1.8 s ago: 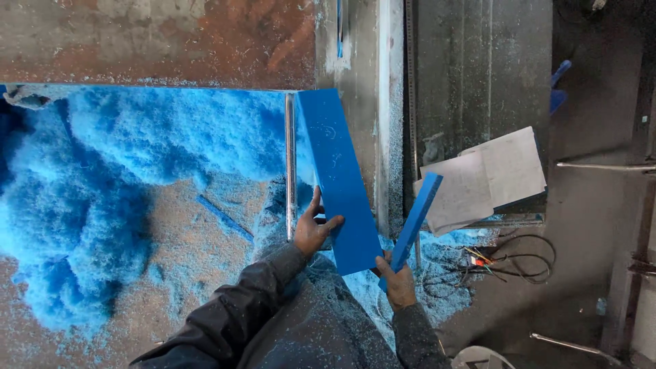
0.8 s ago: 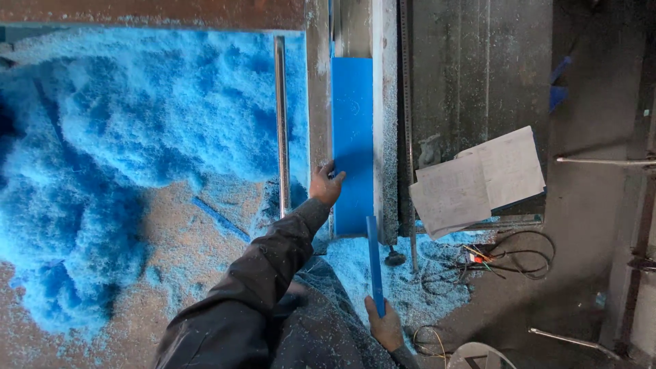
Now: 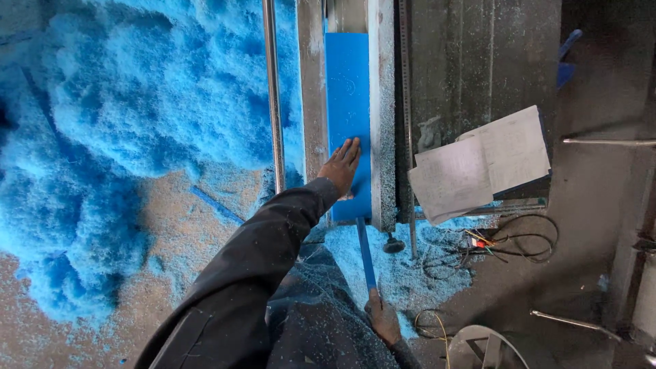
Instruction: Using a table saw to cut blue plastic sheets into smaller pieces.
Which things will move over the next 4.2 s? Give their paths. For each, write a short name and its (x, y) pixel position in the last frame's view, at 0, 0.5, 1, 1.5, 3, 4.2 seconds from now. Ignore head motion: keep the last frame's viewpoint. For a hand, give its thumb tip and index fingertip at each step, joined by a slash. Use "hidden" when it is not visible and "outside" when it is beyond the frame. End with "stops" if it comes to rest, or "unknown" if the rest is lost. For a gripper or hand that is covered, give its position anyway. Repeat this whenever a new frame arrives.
narrow blue plastic board: (348, 127) (349, 123) (347, 116) (347, 111) (348, 87) (344, 75)
blue plastic push stick: (367, 261) (365, 258) (364, 253) (362, 250) (360, 221) (358, 206)
left hand: (351, 174)/(360, 149) (350, 168)/(360, 145) (348, 165)/(359, 139) (346, 159)/(359, 136) (339, 176)/(324, 151) (333, 169)/(323, 155)
right hand: (375, 294)/(371, 310) (370, 293)/(366, 303) (370, 285)/(365, 306) (365, 280)/(362, 302) (361, 249)/(356, 272) (357, 231)/(353, 254)

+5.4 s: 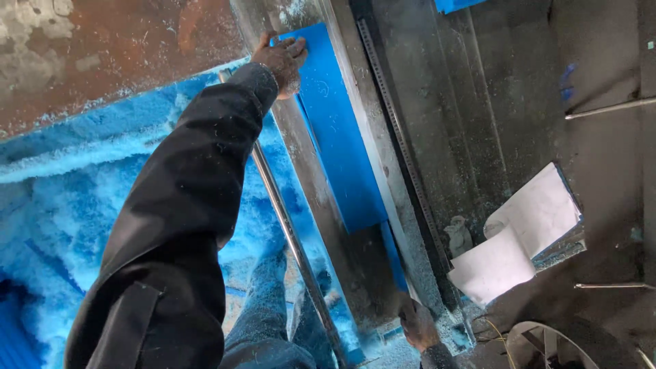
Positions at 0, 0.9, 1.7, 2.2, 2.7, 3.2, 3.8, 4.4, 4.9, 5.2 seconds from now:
narrow blue plastic board: (334, 128) (316, 68) (312, 18) outside outside outside outside outside hidden hidden
blue plastic push stick: (395, 261) (376, 229) (374, 189) (363, 141) (384, 144) (401, 239) (360, 267) (265, 247) (293, 248) (292, 259)
thin blue plastic offcut strip: hidden hidden (290, 91) (290, 91) (282, 82) (262, 121) (177, 260) hidden hidden hidden
rusty metal sliding table: (102, 51) (102, 51) (102, 51) (102, 51) (102, 51) (102, 51) (102, 51) (102, 51) outside outside
left hand: (297, 73)/(307, 46) (303, 54)/outside (301, 28)/outside outside (270, 71)/(277, 46) (246, 102)/(255, 85) (169, 293)/(165, 290) (147, 299)/(153, 297) outside/(1, 147) outside
right hand: (404, 296)/(404, 315) (381, 257)/(381, 282) (378, 215)/(377, 240) (370, 160)/(376, 189) (390, 169)/(385, 198) (404, 268)/(391, 290) (367, 294)/(364, 309) (267, 283)/(287, 286) (283, 288)/(299, 294) (285, 293)/(299, 299)

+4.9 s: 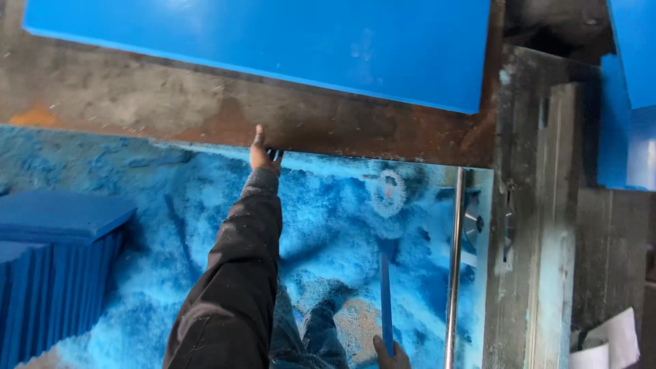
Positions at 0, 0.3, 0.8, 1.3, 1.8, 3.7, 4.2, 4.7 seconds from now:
blue plastic push stick: (386, 305) (370, 314) (391, 312) outside outside (341, 273) outside outside
large blue plastic sheet: (272, 36) (282, 10) (350, 58) (322, 163) (269, 251) (282, 311) (312, 310) (336, 333)
rusty metal sliding table: (246, 105) (248, 118) (297, 154) (270, 244) (249, 352) (319, 224) stops
left hand: (257, 130)/(267, 133) (241, 128)/(255, 124) (273, 170)/(283, 164) (248, 264)/(256, 259) outside unknown
right hand: (375, 336)/(380, 350) (360, 344)/(363, 358) (369, 340)/(368, 353) outside outside (344, 294)/(366, 286) (438, 326)/(455, 321) outside

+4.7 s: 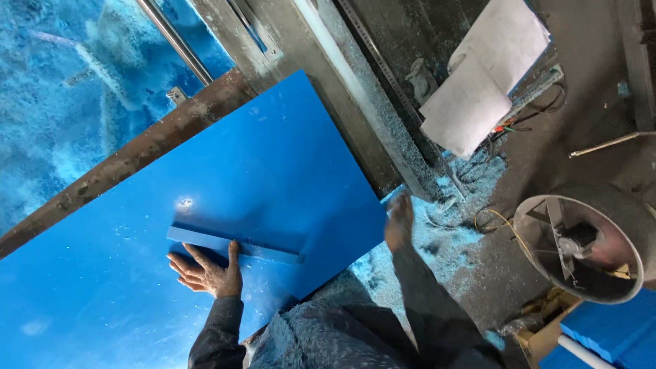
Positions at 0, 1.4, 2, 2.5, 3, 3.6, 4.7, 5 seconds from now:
blue plastic push stick: (236, 245) (236, 245) (236, 245) (236, 245) (236, 245) (236, 245) (325, 208) (422, 244)
large blue plastic sheet: (184, 246) (179, 304) (190, 284) (203, 262) (207, 250) (221, 239) (198, 214) (207, 208)
rusty metal sliding table: (128, 159) (128, 159) (128, 159) (128, 159) (128, 159) (128, 159) (218, 344) (237, 334)
left hand: (237, 245)/(184, 245) (135, 336)/(109, 336) outside outside outside (42, 362)/(36, 364) (328, 263)/(301, 225) (326, 266)/(308, 224)
right hand: (396, 209)/(402, 196) (392, 234)/(387, 244) (404, 227)/(405, 231) (407, 209)/(413, 212) (401, 193)/(417, 198) (420, 180)/(425, 189) (346, 215)/(349, 205) (423, 250)/(424, 254)

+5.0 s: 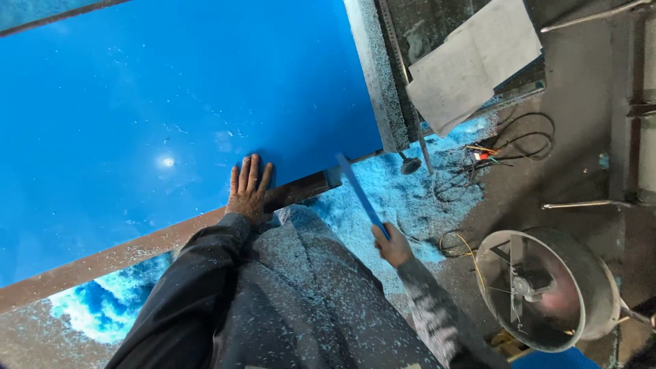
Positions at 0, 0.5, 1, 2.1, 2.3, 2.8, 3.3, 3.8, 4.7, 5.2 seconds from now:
blue plastic push stick: (364, 200) (386, 195) (385, 195) (380, 189) (378, 186) (375, 183) (373, 177) (372, 171) (356, 120) (345, 82)
large blue plastic sheet: (169, 108) (168, 109) (165, 118) (162, 123) (162, 119) (160, 114) (159, 110) (161, 104) (159, 71) (157, 47)
rusty metal sliding table: (159, 243) (146, 250) (144, 256) (152, 250) (154, 247) (156, 242) (156, 240) (158, 235) (144, 210) (142, 188)
left hand: (275, 214)/(268, 164) (274, 198)/(258, 144) (273, 207)/(261, 150) (279, 202)/(266, 146) (276, 200)/(264, 145) (276, 199)/(263, 143) (274, 197)/(262, 140) (271, 192)/(260, 135) (259, 163)/(245, 101) (255, 144)/(239, 80)
right hand: (373, 228)/(375, 235) (394, 231)/(391, 239) (399, 236)/(398, 248) (397, 234)/(398, 248) (396, 230)/(398, 244) (394, 228)/(396, 242) (396, 224)/(397, 240) (395, 219)/(397, 234) (387, 188)/(389, 205) (378, 168)/(382, 188)

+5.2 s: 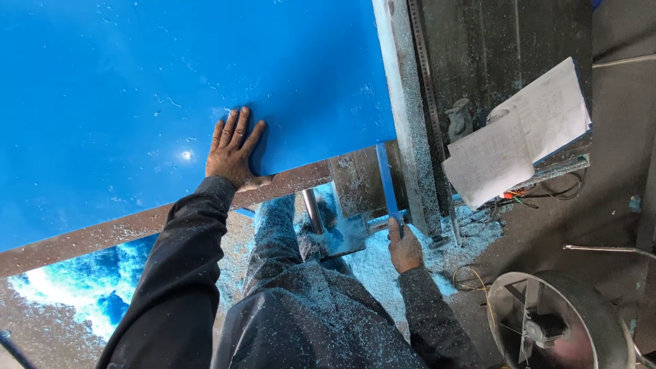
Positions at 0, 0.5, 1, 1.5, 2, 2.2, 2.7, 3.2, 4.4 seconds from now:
blue plastic push stick: (388, 186) (387, 169) (387, 155) (384, 135) (381, 114) (380, 108) (379, 91) (378, 70) (382, 134)
large blue plastic sheet: (184, 84) (180, 65) (175, 50) (172, 30) (170, 9) (168, 2) outside outside outside
rusty metal sliding table: (152, 221) (146, 201) (144, 183) (135, 160) (126, 138) (125, 131) (120, 114) (110, 91) (130, 137)
left hand: (272, 187)/(264, 123) (266, 168)/(258, 103) (265, 152)/(257, 85) (259, 130)/(249, 61) (255, 107)/(242, 37) (252, 101)/(240, 29) (250, 85)/(236, 9) (245, 65)/outside (266, 112)/(251, 41)
right hand: (392, 222)/(392, 238) (390, 204)/(390, 225) (390, 188)/(390, 210) (387, 167)/(389, 189) (385, 148)/(387, 174) (384, 140)/(387, 167) (383, 125)/(388, 151) (384, 105)/(388, 134) (395, 172)/(391, 191)

